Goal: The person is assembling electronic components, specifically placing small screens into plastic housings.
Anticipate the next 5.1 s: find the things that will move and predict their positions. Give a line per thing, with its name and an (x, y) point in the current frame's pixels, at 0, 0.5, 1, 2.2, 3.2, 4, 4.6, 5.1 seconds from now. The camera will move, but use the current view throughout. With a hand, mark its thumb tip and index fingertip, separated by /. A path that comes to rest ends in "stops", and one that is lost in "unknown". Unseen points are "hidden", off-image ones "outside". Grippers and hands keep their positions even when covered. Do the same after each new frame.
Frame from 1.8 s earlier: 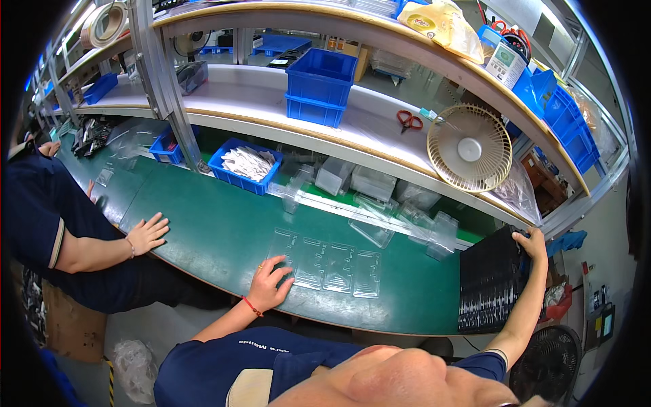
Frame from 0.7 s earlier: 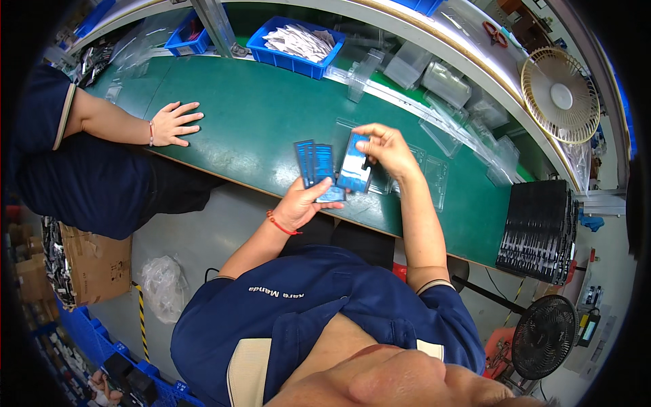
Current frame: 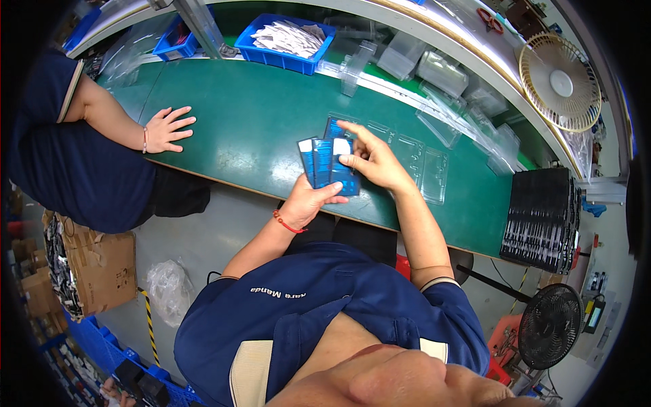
clear plastic housing: (375, 144) (375, 144) (375, 144) (358, 146) (326, 145) stops
clear plastic housing: (408, 162) (408, 162) (408, 162) (393, 157) (364, 153) stops
clear plastic housing: (434, 176) (434, 176) (434, 176) (418, 167) (398, 161) stops
small blue screen: (344, 167) (371, 154) (372, 151) (354, 146) (325, 145) stops
small blue screen: (323, 163) (338, 163) (428, 153) (395, 156) (366, 154) stops
small blue screen: (308, 162) (320, 163) (354, 162) (414, 166) (395, 160) stops
white triangular piece: hidden hidden hidden hidden hidden (304, 112) (300, 128) (297, 142)
white triangular piece: hidden hidden hidden hidden hidden (307, 122) (324, 145) (324, 145)
left hand: (338, 184)/(341, 165) (341, 178)/(348, 161) (370, 182)/(360, 149) (383, 175)/(376, 137) (286, 28)/(286, 26) (299, 117)/(295, 118) (292, 135)/(295, 131) (288, 130)/(284, 105)
right hand: (343, 161)/(340, 128) (372, 145)/(379, 126) (425, 144)/(433, 132) (412, 165)/(421, 148) (393, 159)/(399, 142) (333, 119)/(333, 111) (368, 147)/(366, 139) (358, 170)/(364, 158)

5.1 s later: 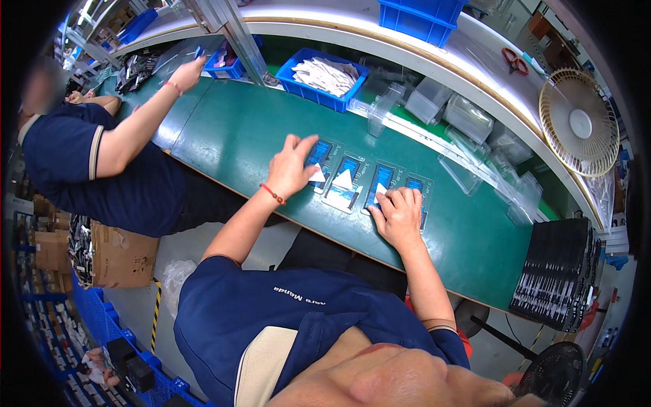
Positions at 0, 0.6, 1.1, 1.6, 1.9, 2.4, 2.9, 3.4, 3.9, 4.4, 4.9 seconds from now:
clear plastic housing: (319, 165) (319, 165) (319, 165) (319, 165) (238, 150) (193, 128) hidden hidden hidden hidden hidden
clear plastic housing: (345, 182) (345, 182) (345, 182) (331, 180) (268, 155) (210, 131) (199, 128) stops
clear plastic housing: (380, 189) (380, 189) (380, 189) (364, 188) (297, 159) (255, 143) (221, 131) stops
clear plastic housing: (415, 200) (415, 200) (415, 200) (395, 201) (327, 168) (248, 129) (240, 138) stops
small blue screen: (318, 165) (318, 165) (318, 165) (318, 165) (236, 151) (193, 128) hidden hidden hidden hidden hidden
small blue screen: (344, 182) (344, 182) (344, 182) (330, 180) (267, 155) (210, 131) (199, 128) stops
small blue screen: (379, 189) (379, 189) (379, 189) (364, 189) (295, 160) (254, 143) (221, 131) stops
small blue screen: (414, 198) (414, 198) (414, 198) (394, 201) (325, 169) (248, 129) (240, 138) stops
white triangular piece: (317, 174) (317, 174) (317, 174) (317, 174) (235, 157) hidden hidden hidden hidden hidden hidden
white triangular piece: (344, 180) (344, 180) (344, 180) (331, 179) (261, 157) (240, 148) (215, 137) hidden hidden hidden hidden
white triangular piece: (380, 191) (220, 133) stops
white triangular piece: hidden hidden (404, 184) (394, 191) (323, 161) (281, 145) (241, 132) stops
black plastic tray: hidden hidden hidden hidden hidden hidden (591, 309) (527, 374) (474, 371) (463, 381) (463, 381)
left hand: (314, 162)/(313, 139) (312, 59)/(308, 62) (397, 167)/(392, 168) (400, 206)/(386, 169) (336, 178)/(321, 143) (266, 133)/(257, 105) (392, 227)/(409, 211) (385, 216)/(398, 206) (374, 209)/(387, 200) (372, 207)/(380, 197) unknown
right hand: (375, 208)/(381, 197) (380, 202)/(383, 202) (441, 186)/(441, 188) (412, 198)/(412, 199) (374, 196)/(376, 181) (558, 266)/(568, 261) (574, 278)/(580, 272) (498, 361)/(511, 361) (449, 326)/(452, 332) (386, 277)/(389, 275) (383, 289)/(385, 289)

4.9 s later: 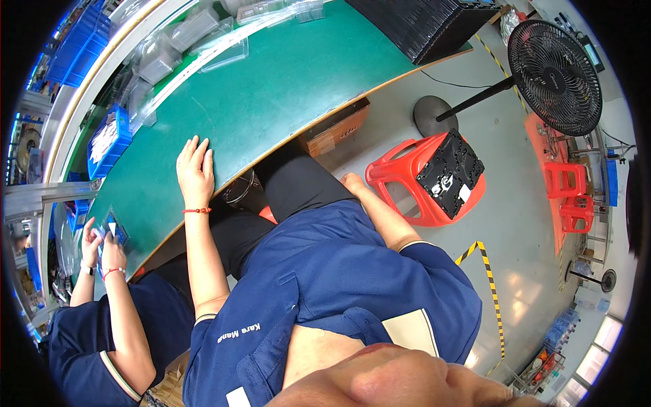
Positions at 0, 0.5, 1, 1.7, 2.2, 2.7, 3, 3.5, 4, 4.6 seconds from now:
right hand: (336, 185)/(340, 184) (319, 173)/(318, 178) (258, 118)/(259, 124) (292, 145)/(293, 151) (328, 143)/(327, 149) (327, 146)/(328, 146) (313, 159)/(308, 153) (311, 97)/(320, 96) (277, 30)/(277, 2) (250, 47)/(252, 19)

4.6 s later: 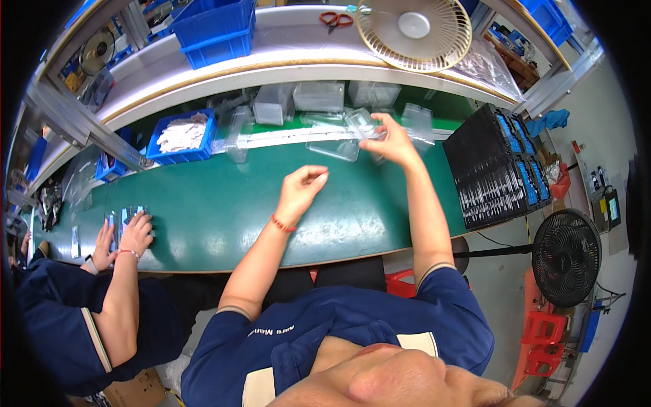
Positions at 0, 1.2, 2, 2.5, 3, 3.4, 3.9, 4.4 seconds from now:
clear plastic housing: hidden (295, 190) (305, 174) (277, 163) (245, 195) (258, 192) stops
clear plastic housing: hidden (386, 191) (386, 191) (339, 143) (382, 189) (352, 187) (358, 185) (358, 185)
left hand: (326, 177)/(326, 170) (282, 178)/(282, 182) (282, 175)/(288, 179) (261, 171)/(268, 173) (255, 229)/(252, 224) (269, 219)/(263, 202) (297, 232)/(288, 206) (290, 230)/(282, 208)
right hand: (361, 149)/(372, 119) (324, 185)/(341, 165) (330, 172)/(325, 176) (333, 172)/(346, 129) (361, 224)/(377, 185) (326, 217)/(343, 182) (540, 158)/(542, 162) (536, 162)/(539, 167)

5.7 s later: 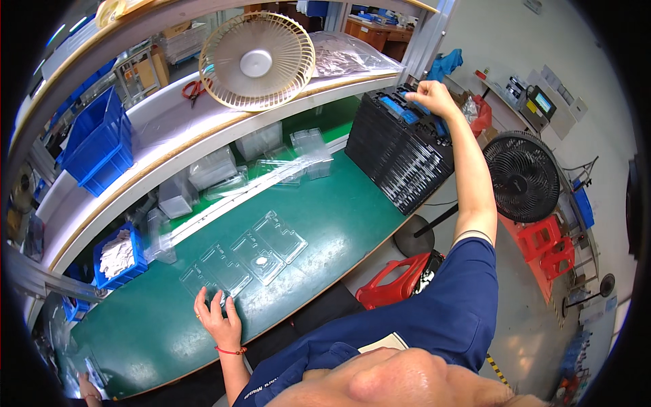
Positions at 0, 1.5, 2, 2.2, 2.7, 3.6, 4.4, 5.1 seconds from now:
small blue screen: hidden hidden (247, 300) (240, 302) (200, 291) (193, 300) stops
small blue screen: hidden hidden hidden (220, 314) (196, 330) (209, 286) stops
small blue screen: hidden hidden hidden (225, 309) (200, 330) (227, 287) (250, 275) (250, 275)
small blue screen: hidden hidden hidden (219, 315) (196, 338) (216, 302) (283, 230) (275, 250)
left hand: (228, 301)/(219, 295) (266, 283)/(259, 275) (278, 297)/(270, 276) (256, 307)/(248, 288) (225, 325)/(206, 308) (242, 295)/(230, 279) (182, 267)/(171, 255) (121, 254)/(117, 249)
right hand: (406, 96)/(425, 100) (368, 84)/(387, 86) (241, 286)/(226, 267) (240, 285)/(230, 276) (198, 274)/(192, 263) (229, 288)/(211, 267) (283, 225)/(280, 211) (280, 243)/(273, 227)

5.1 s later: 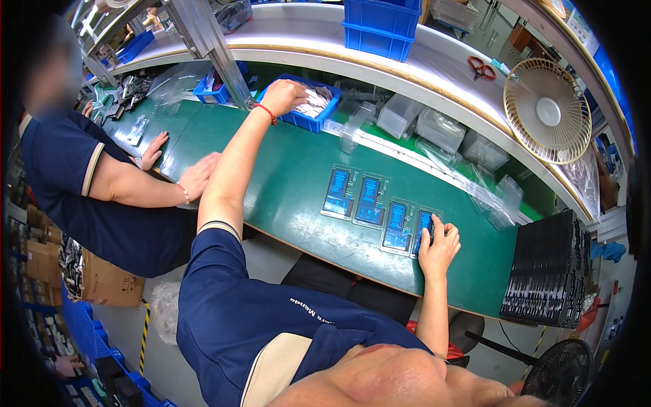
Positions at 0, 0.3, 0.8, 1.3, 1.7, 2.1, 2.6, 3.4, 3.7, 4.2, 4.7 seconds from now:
clear plastic housing: (341, 192) (341, 192) (341, 192) (341, 192) (341, 192) (341, 192) (341, 192) (341, 192) (341, 192) (312, 183) (200, 147)
clear plastic housing: (371, 200) (371, 200) (371, 200) (371, 200) (371, 200) (371, 200) (371, 200) (371, 200) (371, 200) (346, 192) (216, 152)
clear plastic housing: (399, 226) (399, 226) (399, 226) (399, 226) (399, 226) (399, 226) (399, 226) (399, 226) (399, 226) (372, 219) (232, 165)
clear plastic housing: (426, 233) (426, 235) (428, 235) (428, 235) (428, 235) (428, 235) (428, 235) (428, 235) (428, 235) (399, 226) (251, 172)
small blue screen: (339, 192) (339, 192) (339, 192) (339, 192) (339, 192) (339, 192) (339, 192) (339, 192) (339, 192) (311, 183) (199, 147)
small blue screen: (369, 200) (369, 200) (369, 200) (369, 200) (369, 200) (369, 200) (369, 200) (369, 200) (369, 200) (345, 192) (216, 152)
small blue screen: (397, 226) (397, 226) (397, 226) (397, 226) (397, 226) (397, 226) (397, 226) (397, 226) (397, 226) (369, 218) (231, 165)
small blue screen: (424, 233) (424, 235) (427, 235) (427, 235) (427, 235) (427, 235) (427, 235) (427, 235) (427, 235) (398, 226) (250, 172)
white triangular piece: hidden (294, 82) (347, 183) (333, 196) (333, 196) (333, 196) (333, 196) (333, 196) (333, 196) (306, 187) (196, 150)
white triangular piece: hidden hidden (364, 185) (368, 209) (366, 207) (366, 207) (366, 207) (366, 207) (366, 207) (340, 195) (214, 153)
white triangular piece: hidden hidden hidden hidden hidden (288, 81) (384, 202) (388, 228) (388, 228) (368, 220) (230, 164)
white triangular piece: hidden hidden hidden hidden hidden hidden (387, 199) (418, 214) (424, 232) (400, 225) (252, 169)
left hand: (305, 101)/(305, 95) (292, 80)/(292, 80) (348, 180)/(354, 177) (320, 152)/(323, 142) (297, 97)/(300, 93) (283, 84)/(283, 83) (379, 196)/(379, 194) (359, 165)/(359, 163) (304, 101)/(299, 93) (361, 222)/(349, 181) (228, 166)/(224, 141)
right hand: (426, 232)/(436, 217) (425, 233)/(436, 219) (364, 186)/(366, 177) (375, 202)/(382, 189) (374, 200)/(377, 196) (373, 201)/(376, 198) (391, 191)/(392, 189) (417, 218)/(422, 217) (423, 247)/(433, 233) (372, 252)/(389, 213) (250, 199)/(259, 162)

